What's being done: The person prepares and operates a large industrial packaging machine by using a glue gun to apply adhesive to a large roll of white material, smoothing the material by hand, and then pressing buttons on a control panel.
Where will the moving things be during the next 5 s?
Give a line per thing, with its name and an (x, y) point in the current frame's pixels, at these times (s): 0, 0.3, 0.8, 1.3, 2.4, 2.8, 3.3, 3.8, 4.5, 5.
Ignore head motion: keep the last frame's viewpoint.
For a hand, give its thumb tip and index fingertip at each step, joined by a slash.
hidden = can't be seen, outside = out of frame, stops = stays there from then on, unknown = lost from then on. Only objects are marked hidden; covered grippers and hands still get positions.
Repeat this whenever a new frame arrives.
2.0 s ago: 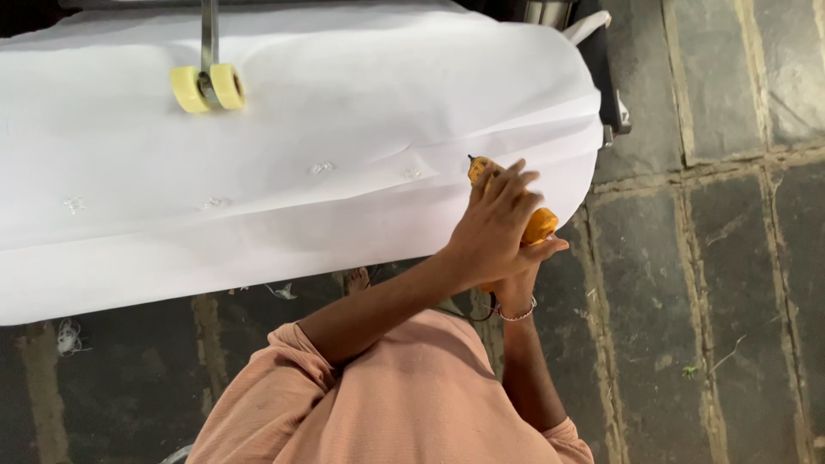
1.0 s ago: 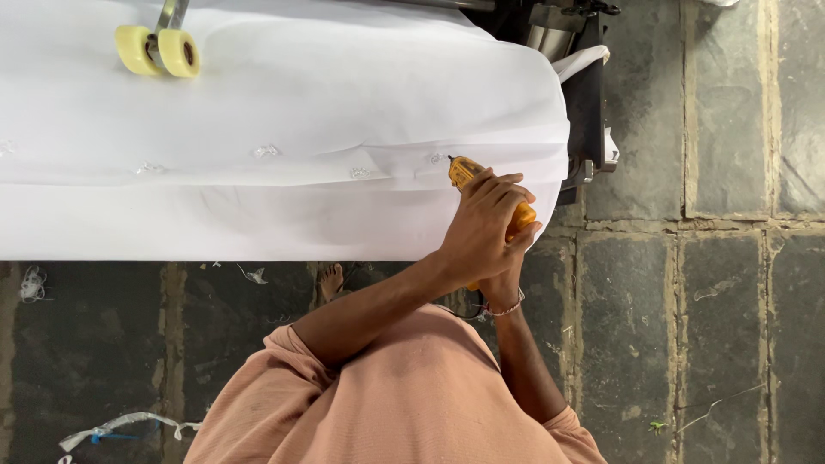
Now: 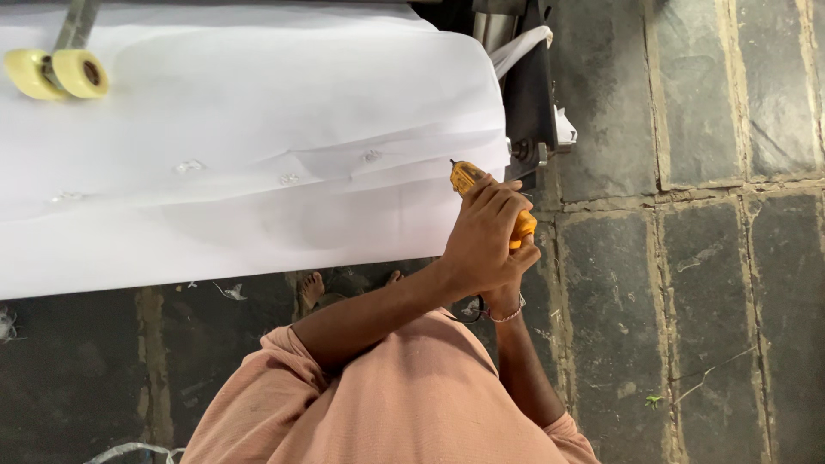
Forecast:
yellow hot glue gun: (495, 204) (485, 203) (493, 204) (499, 209) (500, 213) (504, 217) (563, 216) (684, 231) (603, 214) (599, 212)
left hand: (534, 246)/(527, 210) (524, 236)/(520, 204) (530, 239)/(526, 207) (536, 248)/(532, 214) (536, 248)/(532, 219) (541, 252)/(538, 223) (628, 262)/(600, 202) (633, 200)/(630, 184) (517, 189)/(512, 190) (502, 198)/(498, 197)
right hand: (465, 247)/(507, 219) (461, 243)/(486, 223) (468, 248)/(503, 219) (474, 248)/(504, 222) (470, 255)/(506, 229) (470, 256)/(508, 231) (527, 254)/(554, 220) (677, 246)/(665, 233) (597, 219)/(588, 220) (599, 216)/(587, 216)

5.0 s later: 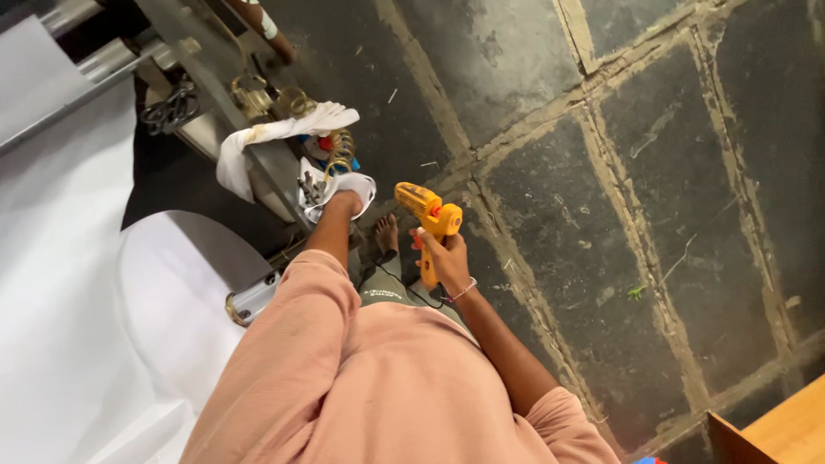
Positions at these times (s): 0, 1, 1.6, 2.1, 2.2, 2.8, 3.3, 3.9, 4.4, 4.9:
yellow hot glue gun: (429, 219) (437, 215) (439, 187) (285, 257) (254, 266) (205, 314) (204, 310) (208, 324) (240, 319) (297, 274)
clear glue stick: hidden hidden (310, 235) (245, 339) (264, 373) (300, 405) (299, 403) (301, 431) (334, 456) (357, 429)
left hand: (361, 192)/(358, 191) (370, 183)/(367, 181) (261, 225)/(271, 222) (242, 359)/(217, 332) (266, 383)/(234, 374) (310, 419)/(326, 411) (306, 410)/(318, 404) (290, 431)/(284, 412) (309, 429)/(303, 424) (332, 412)/(327, 406)
right hand: (422, 231)/(420, 225) (428, 226)/(427, 219) (431, 211)/(426, 195) (303, 290)/(294, 265) (279, 296)/(273, 271) (208, 345)/(214, 323) (214, 343)/(215, 317) (252, 325)/(254, 300) (285, 331)/(281, 303) (374, 263)/(353, 254)

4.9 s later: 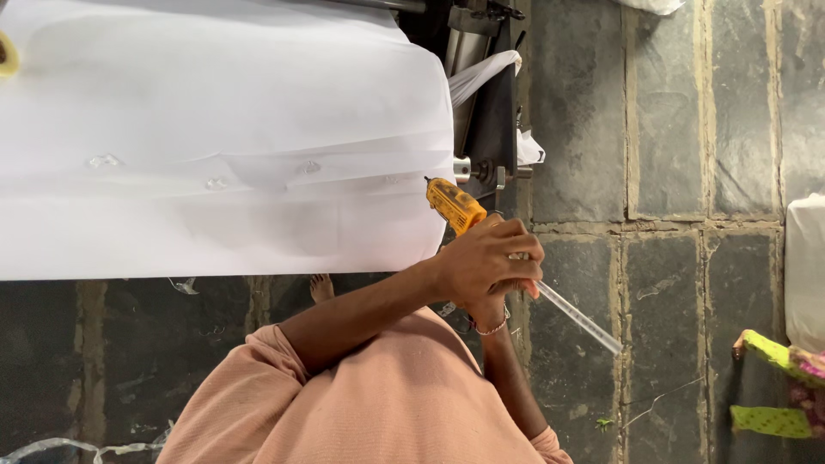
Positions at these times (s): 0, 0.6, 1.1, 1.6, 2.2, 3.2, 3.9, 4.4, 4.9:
yellow hot glue gun: (465, 214) (469, 220) (473, 214) (479, 205) stops
clear glue stick: (561, 303) (565, 305) (575, 314) (583, 285) (585, 289) (580, 281) (577, 273) (583, 270) (582, 263)
left hand: (529, 294)/(532, 284) (528, 295)/(530, 288) (540, 297)/(544, 284) (541, 275)/(546, 265) (544, 278)/(545, 266) (543, 267)/(567, 259) (549, 263)/(549, 255) (544, 260)/(551, 252) (536, 254)/(547, 245)
right hand: (476, 250)/(475, 232) (466, 265)/(469, 245) (454, 261)/(474, 233) (476, 242)/(498, 222) (470, 245)/(492, 219) (467, 240)/(490, 215) (465, 246)/(488, 220) stops

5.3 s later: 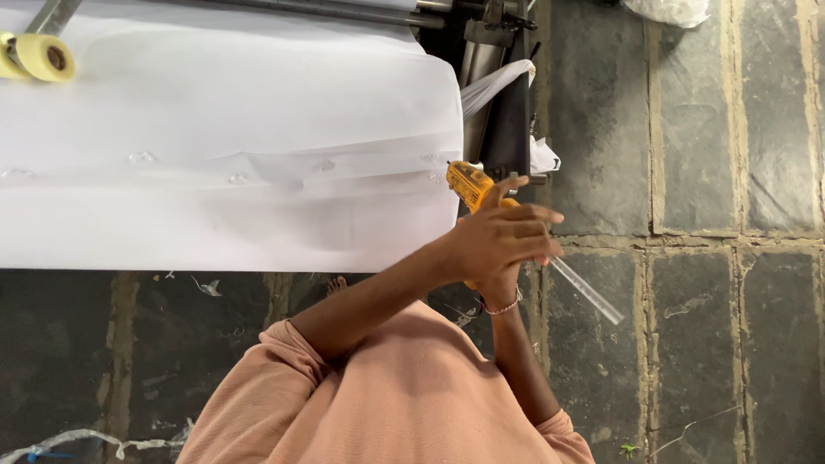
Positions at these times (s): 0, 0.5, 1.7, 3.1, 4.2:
yellow hot glue gun: (482, 197) (471, 194) (447, 292) (489, 389) hidden
clear glue stick: (572, 277) (433, 232) (412, 326) (366, 304) (351, 266)
left hand: (540, 257)/(555, 254) (446, 239)/(450, 240) (401, 331)/(399, 333) (349, 310)/(358, 299) (346, 279)/(346, 277)
right hand: (466, 230)/(476, 210) (466, 213)/(462, 209) (572, 257)/(565, 264) (497, 238)/(492, 234) (391, 194)/(393, 193)

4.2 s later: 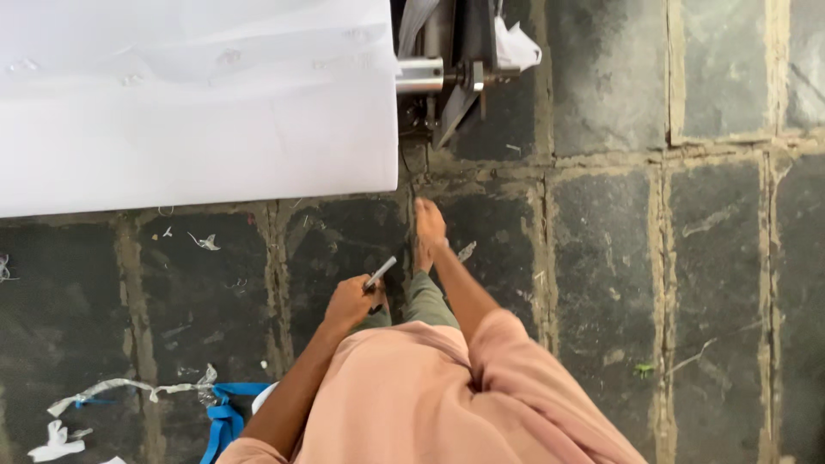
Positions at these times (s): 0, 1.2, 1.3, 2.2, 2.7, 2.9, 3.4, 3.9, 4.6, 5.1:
clear glue stick: (378, 276) (372, 276) (392, 253) hidden hidden hidden hidden hidden hidden hidden
large roll of white material: (122, 84) (122, 84) (122, 84) (122, 84) (122, 84) (122, 84) (122, 84) (122, 84) (122, 84) outside
left hand: (373, 290)/(373, 287) (384, 288)/(389, 291) (394, 269)/(403, 273) (546, 160)/(539, 152) (566, 166)/(549, 148) (560, 165)/(543, 150) (558, 164)/(559, 153) (573, 159)/(572, 152) (392, 243)/(388, 238) (275, 175)/(265, 157)
right hand: (416, 194)/(419, 192) (390, 179)/(401, 174) (402, 190)/(398, 203) (537, 137)/(538, 138) (567, 139)/(566, 137) (574, 142)/(573, 134) (561, 139)/(561, 137) (557, 129)/(569, 120) (479, 97)/(477, 105) (413, 125)/(416, 137)

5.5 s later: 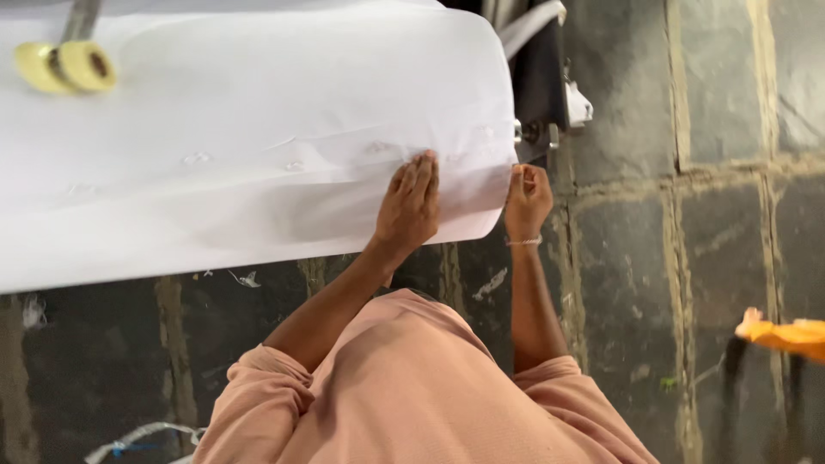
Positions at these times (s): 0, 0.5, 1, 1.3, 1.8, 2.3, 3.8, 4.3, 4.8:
large roll of white material: (174, 155) (207, 186) (225, 185) (241, 179) (180, 191) (164, 193) (24, 244) (4, 245) (16, 242)
left hand: (436, 195)/(433, 160) (440, 201)/(440, 164) (476, 226)/(454, 176) (481, 241)/(465, 184) (456, 219)/(468, 190) (161, 277)/(157, 249) outside outside outside
right hand: (515, 170)/(516, 173) (496, 194)/(505, 200) (525, 209)/(524, 182) (519, 192)/(527, 185) (526, 181)/(533, 168) (513, 167)/(523, 154) (519, 140)/(534, 146) (530, 149)/(545, 155) (539, 155)/(554, 162)

